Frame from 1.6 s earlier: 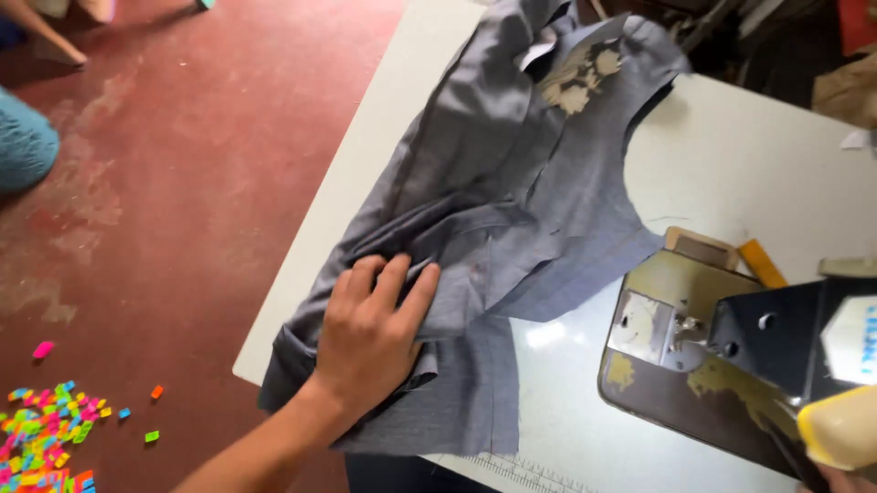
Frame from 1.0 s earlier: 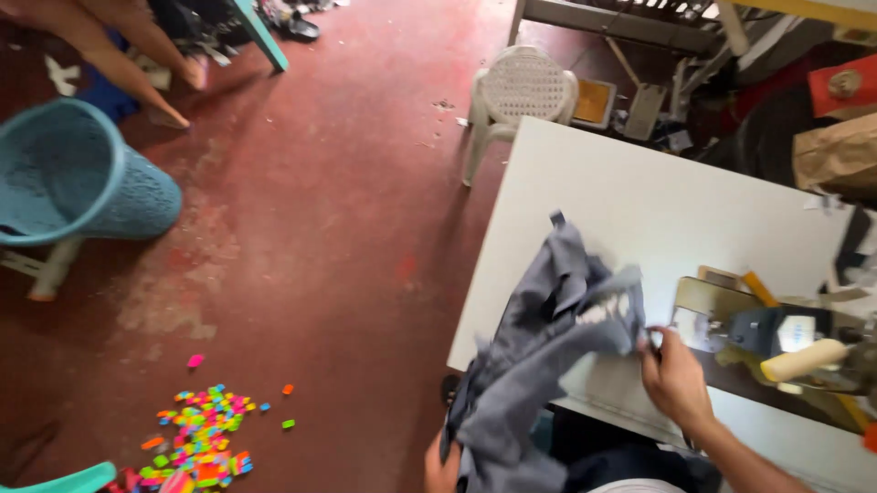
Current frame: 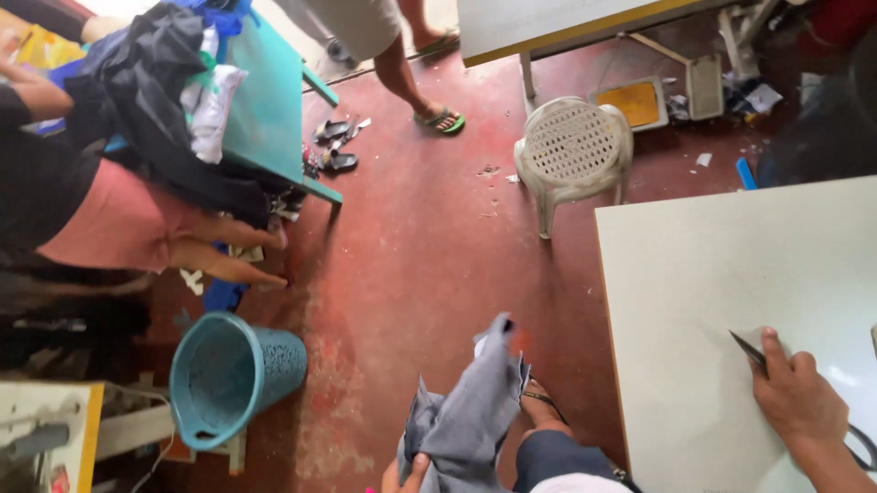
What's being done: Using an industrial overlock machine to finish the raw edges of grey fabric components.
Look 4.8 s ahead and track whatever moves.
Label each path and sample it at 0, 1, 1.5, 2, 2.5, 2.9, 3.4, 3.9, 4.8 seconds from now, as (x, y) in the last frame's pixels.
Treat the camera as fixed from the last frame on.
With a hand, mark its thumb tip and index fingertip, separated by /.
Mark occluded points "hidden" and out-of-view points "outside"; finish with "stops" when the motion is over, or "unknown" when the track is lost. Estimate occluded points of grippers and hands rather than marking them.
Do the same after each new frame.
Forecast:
large grey garment: (466, 418) (437, 245) (445, 194) (501, 165) (553, 117) (562, 104) (594, 55) (648, 66) (635, 113)
black scissors: (795, 390) (689, 359) (691, 345) (731, 329) (849, 172) (831, 175) (868, 177) outside outside
left hand: (421, 456)/(412, 451) (402, 209)/(399, 219) (407, 157)/(401, 166) (492, 94)/(488, 100) (574, 16)/(573, 20) (568, 15)/(556, 14) outside outside (641, 82)/(637, 84)
right hand: (751, 360)/(769, 328) (692, 329)/(738, 337) (693, 321)/(738, 330) (716, 315)/(760, 336) (837, 157)/outside (819, 150)/outside (870, 142)/outside (876, 179)/outside outside

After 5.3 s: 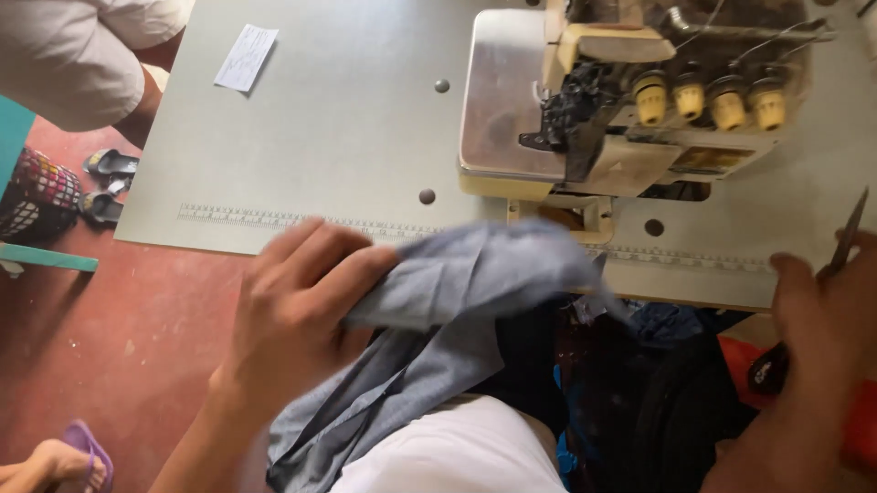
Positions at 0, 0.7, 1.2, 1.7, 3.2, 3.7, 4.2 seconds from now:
black scissors: (815, 294) (816, 276) (817, 263) (790, 237) (793, 217) stops
small hemmed grey fabric piece: (480, 271) (408, 233) (421, 224) (427, 226) (499, 143) (493, 151) (479, 143)
left hand: (359, 296)/(392, 269) (389, 272)/(379, 222) (390, 209)/(393, 183) (424, 200)/(428, 195) (543, 165)/(536, 145) (533, 164)/(541, 155) (538, 157)/(526, 179)
right hand: (779, 249)/(836, 240) (764, 187)/(766, 178) (767, 193)/(765, 169) (719, 211)/(737, 182) (531, 211)/(526, 207) (551, 203)/(557, 229) (547, 202)/(551, 227)

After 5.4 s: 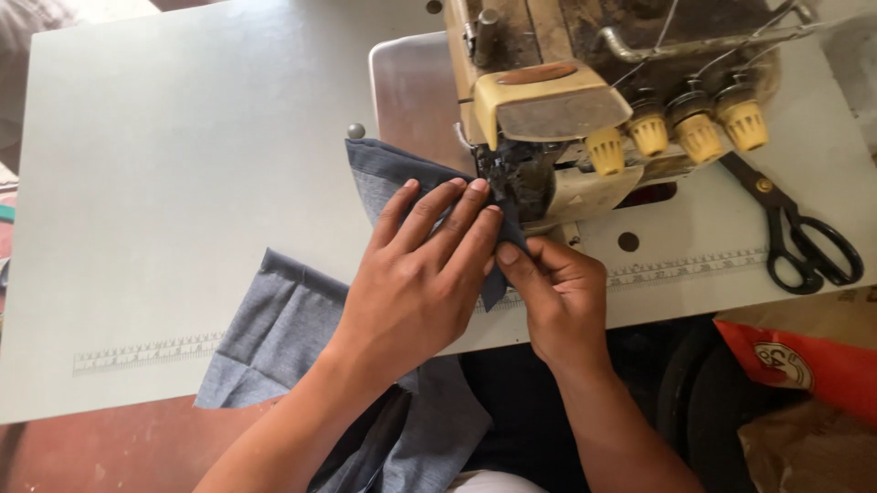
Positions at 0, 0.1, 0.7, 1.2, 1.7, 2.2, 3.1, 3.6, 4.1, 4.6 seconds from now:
small hemmed grey fabric piece: (432, 205) (430, 200) (429, 193) (424, 199) (416, 178) (408, 147) (385, 121) stops
left hand: (485, 249)/(493, 212) (488, 246)/(490, 209) (484, 257)/(499, 226) (473, 290)/(497, 261) (469, 293)/(491, 243) (458, 288)/(476, 206) (219, 444)/(241, 458) unknown
right hand: (504, 250)/(498, 269) (503, 247)/(502, 274) (504, 254)/(495, 265) (501, 280)/(494, 301) (500, 261)/(488, 279) (496, 231)/(519, 287) (510, 346)/(513, 340) (509, 311)/(523, 271) (484, 296)/(497, 258) (673, 244)/(684, 226)

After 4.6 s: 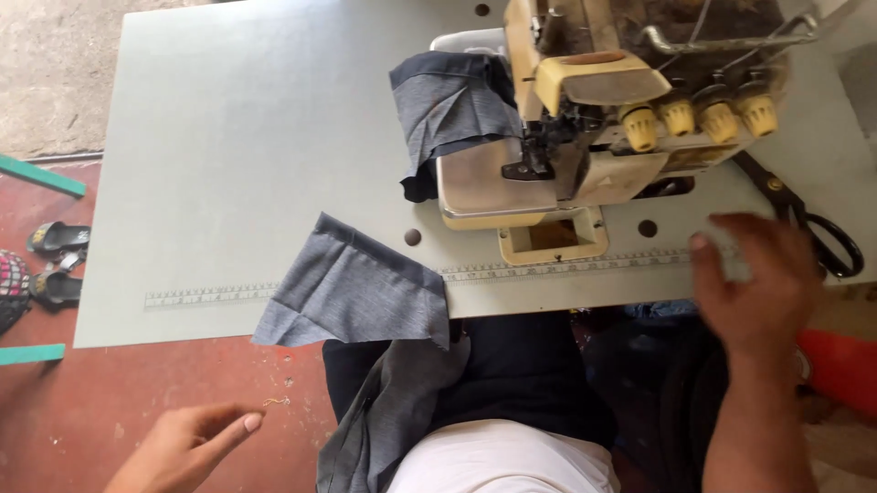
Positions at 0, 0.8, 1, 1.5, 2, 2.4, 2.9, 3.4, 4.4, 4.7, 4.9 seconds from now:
black scissors: (792, 205) (797, 213) (801, 212) (681, 274) (606, 234) (572, 299) (559, 288) (568, 282) (567, 285) (568, 280) (567, 271)
small hemmed grey fabric piece: (452, 110) (456, 142) (448, 149) (414, 175) (371, 203) (424, 158) (482, 204) (482, 218) (478, 216) (476, 206) (480, 194)
left hand: (253, 418)/(264, 418) (445, 108)/(474, 65) (430, 122)/(453, 95) (372, 166)/(392, 154) (321, 193)/(345, 164) (455, 207)/(492, 183) (505, 215)/(531, 198) (526, 216)/(539, 197) (531, 202)/(539, 179) (535, 202)/(545, 181) (534, 207)/(545, 194)
right hand: (701, 234)/(712, 219) (773, 197)/(773, 169) (800, 213)/(793, 185) (655, 264)/(678, 268) (547, 205)/(568, 218) (533, 272)/(511, 267) (512, 269)/(512, 282) (524, 262)/(529, 281) (544, 252)/(544, 270) (543, 245)/(559, 281) (545, 231)/(558, 285)

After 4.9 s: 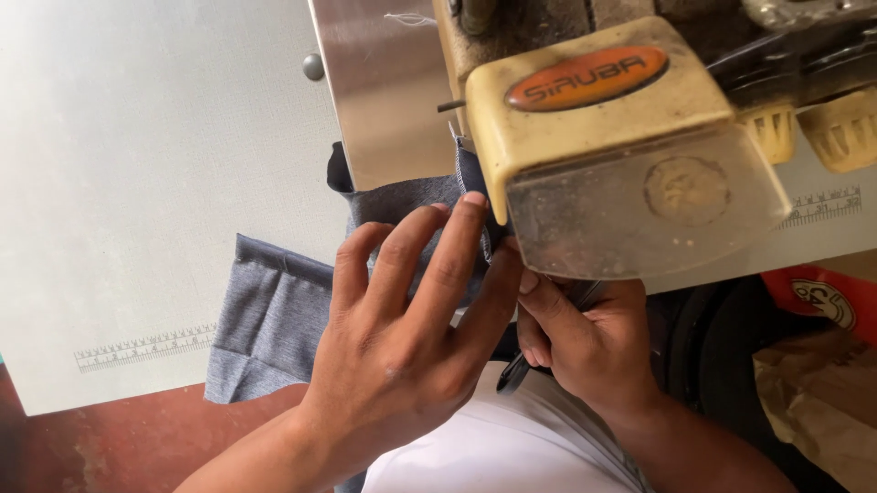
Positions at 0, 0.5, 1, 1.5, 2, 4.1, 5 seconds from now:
black scissors: (551, 329) (532, 332) (561, 314) (658, 322) (647, 261) hidden outside
small hemmed grey fabric piece: (418, 219) (411, 188) (397, 157) (354, 94) (334, 302) hidden hidden
small hemmed grey fabric piece: (274, 322) (274, 322) (274, 322) (274, 322) (274, 322) (284, 334) (372, 227)
left hand: (487, 291)/(508, 243) (486, 320)/(503, 256) (493, 327)/(487, 235) (474, 275)/(438, 124) (335, 292)/(363, 283) (295, 304)/(297, 257) (456, 285)/(437, 239)
right hand: (516, 272)/(539, 343) (518, 238)/(527, 288) (556, 263)/(555, 294) (643, 289)/(616, 266) (526, 230)/(538, 248) unknown

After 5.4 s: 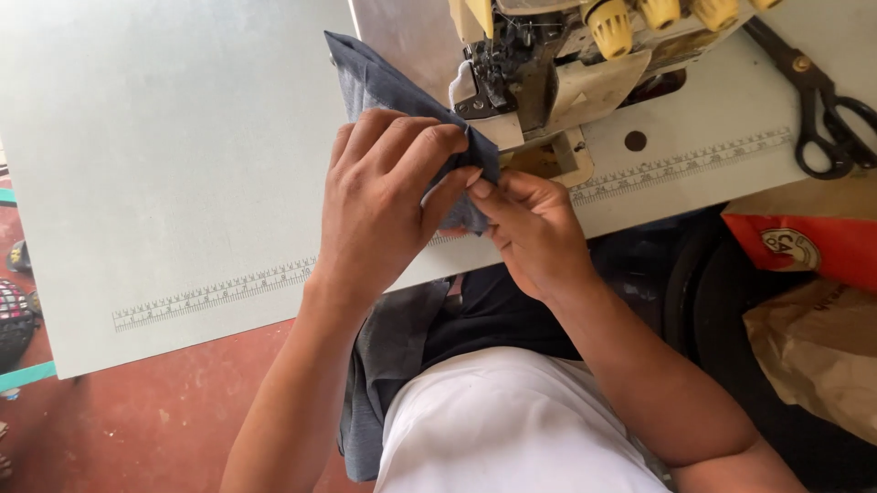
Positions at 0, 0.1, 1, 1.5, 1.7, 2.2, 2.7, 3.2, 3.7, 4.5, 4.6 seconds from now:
black scissors: (814, 89) (814, 89) (814, 89) (814, 89) (814, 89) (814, 89) (814, 89) (865, 135) (732, 183) (769, 173) (830, 135)
small hemmed grey fabric piece: (411, 130) (415, 123) (455, 92) (432, 79) (422, 64) (399, 5) outside (275, 109) (313, 136) (50, 114) (61, 68)
left hand: (474, 161)/(457, 149) (475, 149)/(467, 141) (493, 102)/(484, 83) (486, 177)/(509, 150) (478, 172)/(507, 139) (477, 176)/(497, 108) (455, 158)/(468, 66) (390, 137)/(358, 124) (345, 137)/(345, 108) (79, 129)/(19, 82) (176, 144)/(139, 89)
right hand: (478, 188)/(472, 198) (488, 185)/(495, 209) (513, 157)/(502, 183) (518, 194)/(514, 207) (524, 185)/(520, 198) (516, 147)/(528, 171) (609, 106)/(625, 87) (788, 56)/(794, 5) (685, 184)/(710, 161) (756, 173)/(749, 179) (819, 138)/(814, 153)

